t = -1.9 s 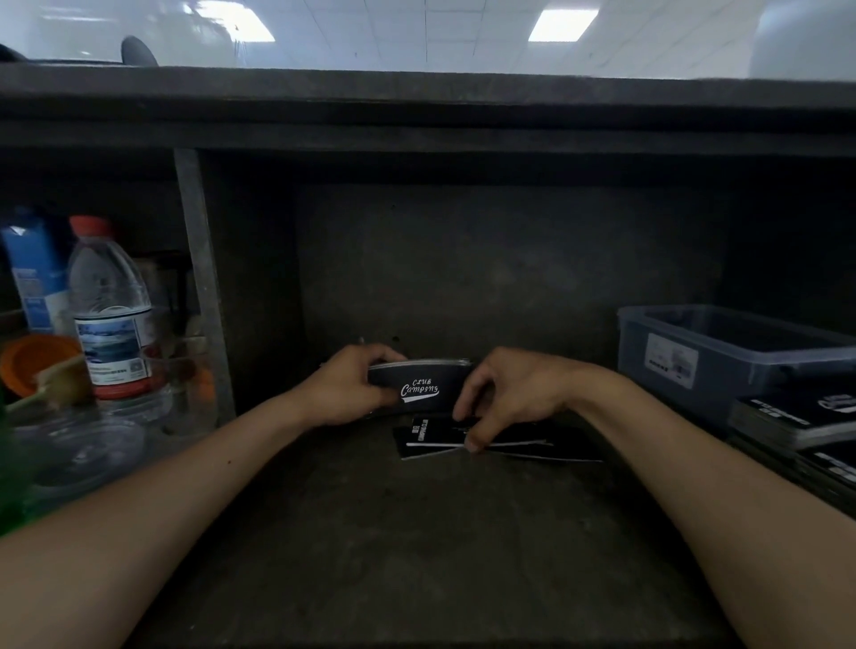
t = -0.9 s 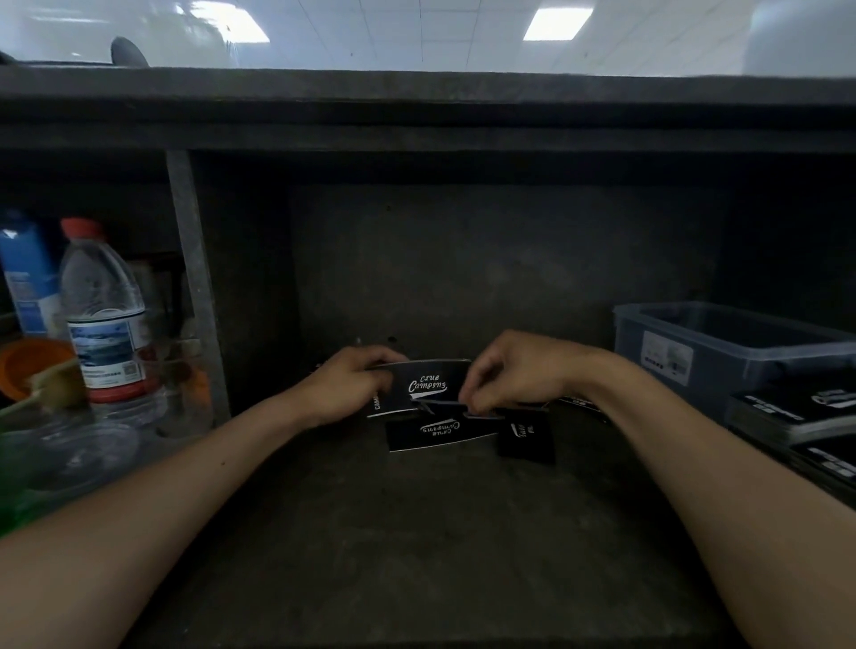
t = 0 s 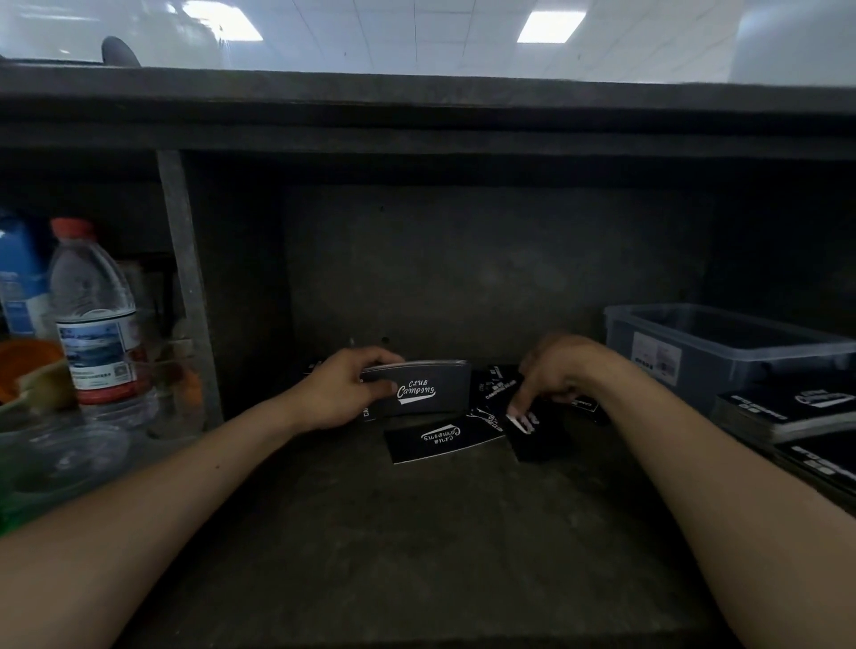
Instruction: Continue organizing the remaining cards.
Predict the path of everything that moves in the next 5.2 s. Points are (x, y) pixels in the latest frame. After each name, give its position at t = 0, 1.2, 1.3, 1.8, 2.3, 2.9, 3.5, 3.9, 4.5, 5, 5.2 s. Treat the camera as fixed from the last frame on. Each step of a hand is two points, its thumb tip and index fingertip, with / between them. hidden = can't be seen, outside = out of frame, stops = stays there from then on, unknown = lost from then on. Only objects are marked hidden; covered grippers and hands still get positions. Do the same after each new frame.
stack of black printed cards: (419, 388) (414, 388) (415, 389) (415, 388) (413, 388) (412, 391) (418, 390) (408, 384) (420, 388) (405, 374) (407, 382)
black printed card: hidden (507, 402) (508, 398) (504, 360) (490, 358) (425, 378) hidden hidden hidden hidden hidden
left hand: (394, 385)/(407, 365) (383, 381)/(402, 364) (380, 381)/(402, 366) (377, 382)/(401, 367) (376, 383)/(403, 368) (401, 395)/(405, 367) (386, 400)/(401, 369) (378, 383)/(397, 363) (380, 383)/(407, 367) (362, 368)/(386, 352) (368, 377)/(391, 364)
right hand: (511, 414)/(526, 389) (495, 411)/(489, 383) (494, 403)/(486, 382) (481, 310)/(502, 303) (489, 362)/(488, 287) (453, 390)/(459, 356) (509, 411)/(496, 395) (515, 414)/(505, 388) (539, 398)/(565, 379) (535, 389)/(501, 371) (523, 420)/(502, 390)

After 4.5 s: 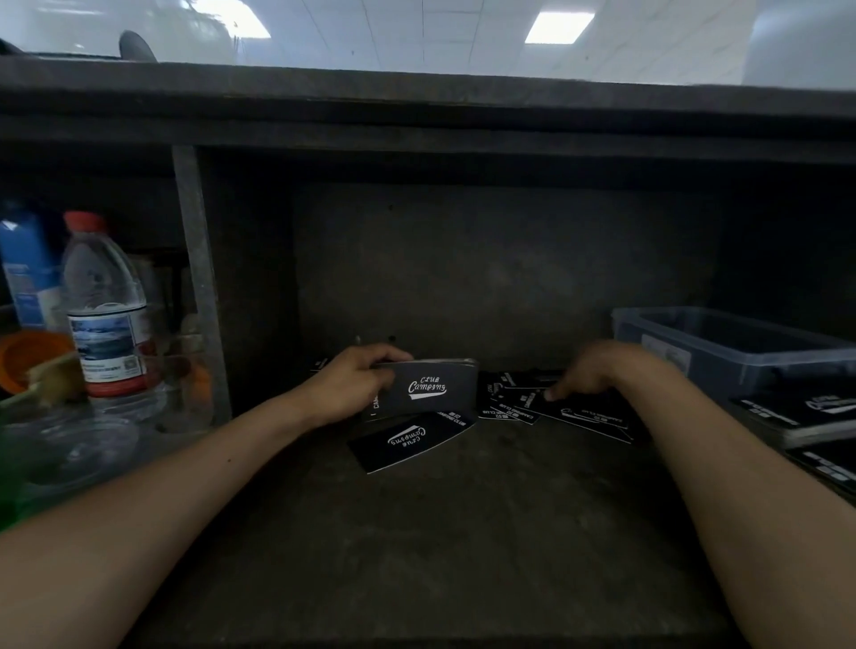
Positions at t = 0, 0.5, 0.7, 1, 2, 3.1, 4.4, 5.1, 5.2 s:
stack of black printed cards: (428, 387) (412, 372) (415, 381) stops
black printed card: (408, 439) (408, 439) (408, 439) (408, 439) (408, 439) (408, 439) (408, 439) (443, 442) (447, 433)
left hand: (388, 381)/(415, 365) (370, 366)/(393, 350) (375, 375)/(399, 362) (373, 392)/(396, 360) (411, 391)/(405, 359) (416, 391)/(407, 361) (418, 393)/(402, 367) (372, 391)/(399, 366) (381, 386)/(402, 368)
right hand: (546, 399)/(573, 381) (542, 390)/(509, 371) (530, 421)/(509, 390) (531, 435)/(511, 402) (452, 354)/(453, 341) (466, 372)/(471, 354) (466, 385)/(462, 352) (454, 455)/(428, 423) (454, 429)/(436, 408)

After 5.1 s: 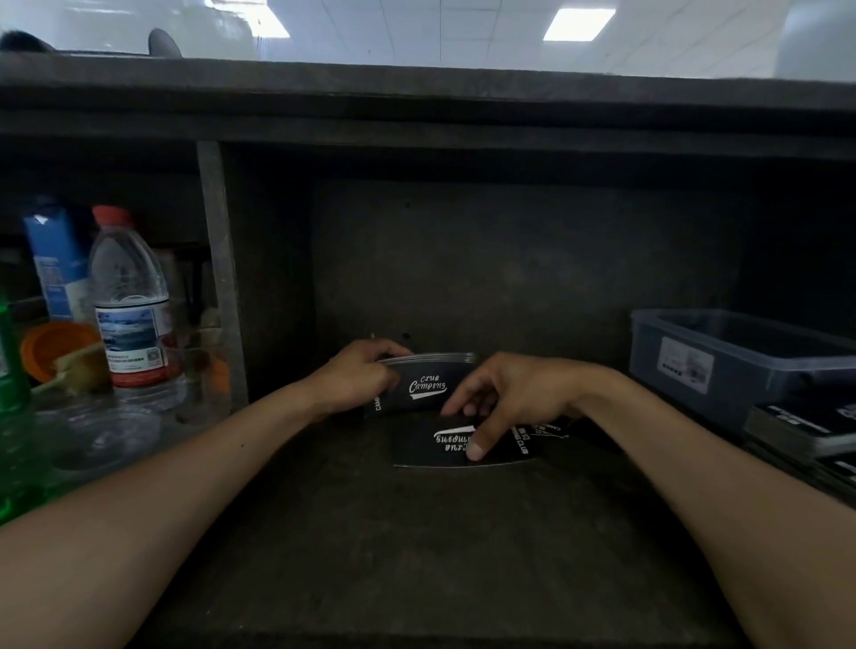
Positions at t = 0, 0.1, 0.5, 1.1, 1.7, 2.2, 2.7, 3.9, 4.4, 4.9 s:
black printed card: (457, 440) (462, 432) (469, 342) hidden hidden hidden hidden hidden hidden hidden
black printed card: hidden hidden hidden (534, 408) (532, 391) hidden hidden hidden hidden hidden
black printed card: hidden hidden hidden hidden hidden hidden hidden (515, 419) (520, 423) (513, 437)
left hand: (387, 388)/(414, 364) (396, 383)/(416, 366) (432, 404)/(424, 360) (423, 379)/(433, 352) (425, 405)/(430, 359) (411, 394)/(427, 355) (426, 403)/(428, 356) (442, 381)/(430, 355) (409, 388)/(425, 358) (428, 385)/(426, 357)
right hand: (468, 454)/(443, 421) (469, 428)/(451, 407) (475, 352)/(487, 314) (540, 415)/(562, 399) (549, 368)/(541, 352) (516, 346)/(519, 339) (556, 317)/(551, 323) (510, 393)/(494, 365) (515, 424)/(510, 395) (528, 428)/(519, 404)

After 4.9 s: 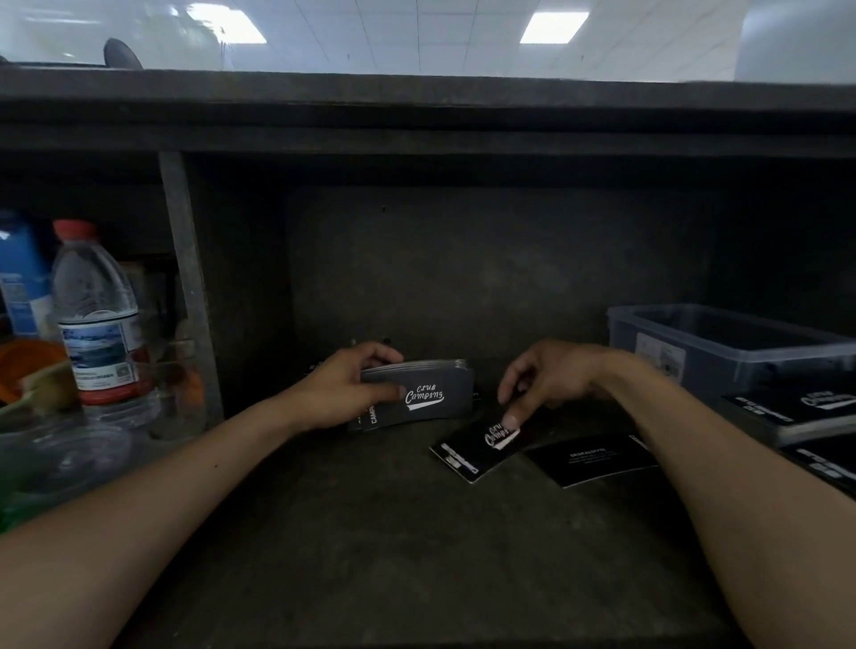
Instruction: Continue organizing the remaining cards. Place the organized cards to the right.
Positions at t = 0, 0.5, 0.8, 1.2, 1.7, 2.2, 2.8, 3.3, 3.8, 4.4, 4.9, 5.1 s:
stack of black printed cards: (420, 393) (415, 391) (421, 395) (429, 417) (606, 352) (774, 377) (794, 381) stops
left hand: (406, 390)/(404, 361) (398, 402)/(405, 364) (408, 395)/(396, 379) (392, 444)/(402, 398) (585, 367)/(595, 341) (783, 388)/(756, 364) (471, 385)/(474, 381) (410, 393)/(393, 372) (402, 410)/(402, 386) (414, 395)/(419, 358) (371, 383)/(405, 359) (388, 379)/(417, 362)
right hand: (507, 428)/(497, 405) (434, 406)/(427, 348) (452, 413)/(421, 364) (466, 437)/(445, 385) (714, 340)/(693, 293) outside (624, 462)/(577, 424) (490, 424)/(471, 406) (469, 398)/(464, 380) (471, 388)/(463, 358) (481, 453)/(460, 420) (479, 440)/(459, 406)

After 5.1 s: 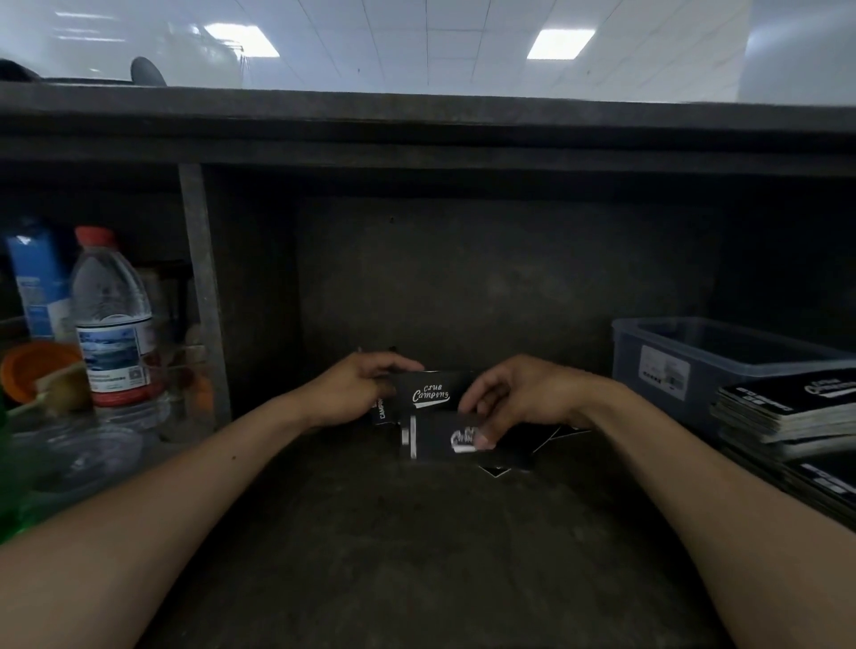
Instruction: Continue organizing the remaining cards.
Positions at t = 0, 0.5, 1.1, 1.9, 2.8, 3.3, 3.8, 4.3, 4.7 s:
thin stack of black printed cards: (425, 392) (414, 385) (424, 397) (413, 390) (418, 388) (428, 399) (409, 383) (422, 393) (430, 398)
black printed card: hidden hidden hidden hidden hidden hidden (443, 429) (444, 433) (446, 397)
black printed card: hidden (511, 452) (511, 452) (476, 439) (538, 497) stops
left hand: (393, 387)/(423, 370) (372, 381)/(394, 363) (393, 375)/(419, 379) (393, 385)/(405, 374) (378, 375)/(406, 375) (423, 402)/(432, 378) (378, 389)/(401, 370) (385, 401)/(416, 366) (419, 398)/(429, 376)
right hand: (483, 449)/(464, 415) (469, 428)/(466, 401) (477, 408)/(469, 373) (455, 455)/(448, 425) (499, 452)/(493, 425) (454, 374)/(458, 369) (491, 414)/(484, 422) (482, 437)/(477, 405) (477, 405)/(480, 377)

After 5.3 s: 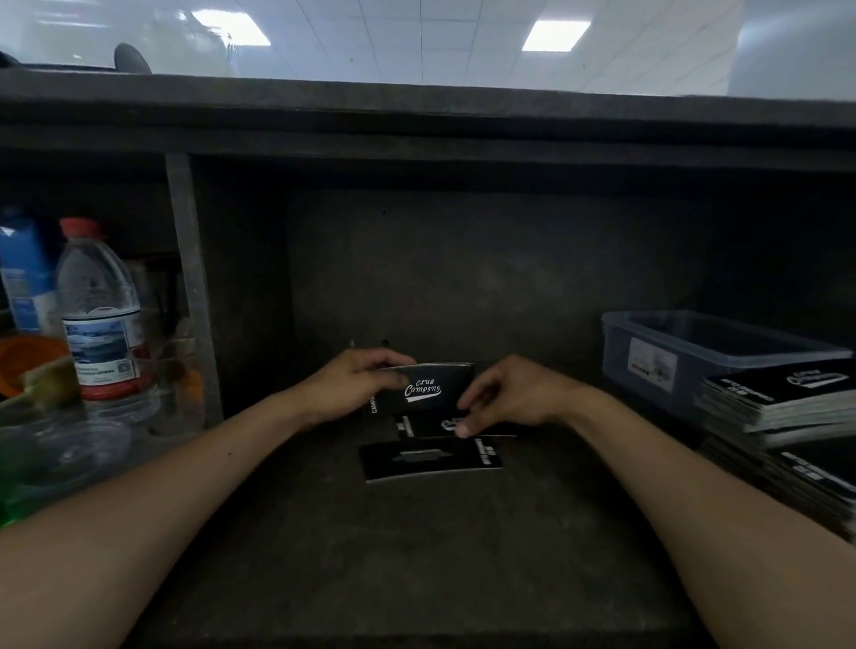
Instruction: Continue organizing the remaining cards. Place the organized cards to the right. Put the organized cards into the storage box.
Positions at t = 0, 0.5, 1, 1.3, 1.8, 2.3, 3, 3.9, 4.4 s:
thin stack of black printed cards: (423, 388) (417, 379) (410, 385) (409, 385) (423, 390) (426, 391) outside outside outside
clear plastic storage box: (713, 360) (713, 360) (713, 360) (713, 360) (713, 360) (713, 360) (713, 360) (673, 364) (499, 420)
black printed card: (429, 458) (429, 458) (435, 459) (486, 422) (450, 390) hidden hidden hidden hidden
left hand: (403, 383)/(419, 367) (408, 376)/(420, 360) (373, 386)/(403, 367) (371, 389)/(404, 367) (415, 394)/(430, 372) (401, 382)/(402, 375) (758, 409)/(741, 392) (404, 404)/(397, 381) (429, 431)/(414, 407)
right hand: (459, 437)/(459, 411) (484, 425)/(470, 388) (451, 473)/(433, 436) (473, 409)/(483, 402) (449, 386)/(466, 373) (452, 385)/(450, 356) outside (624, 332)/(619, 322) (589, 411)/(540, 395)

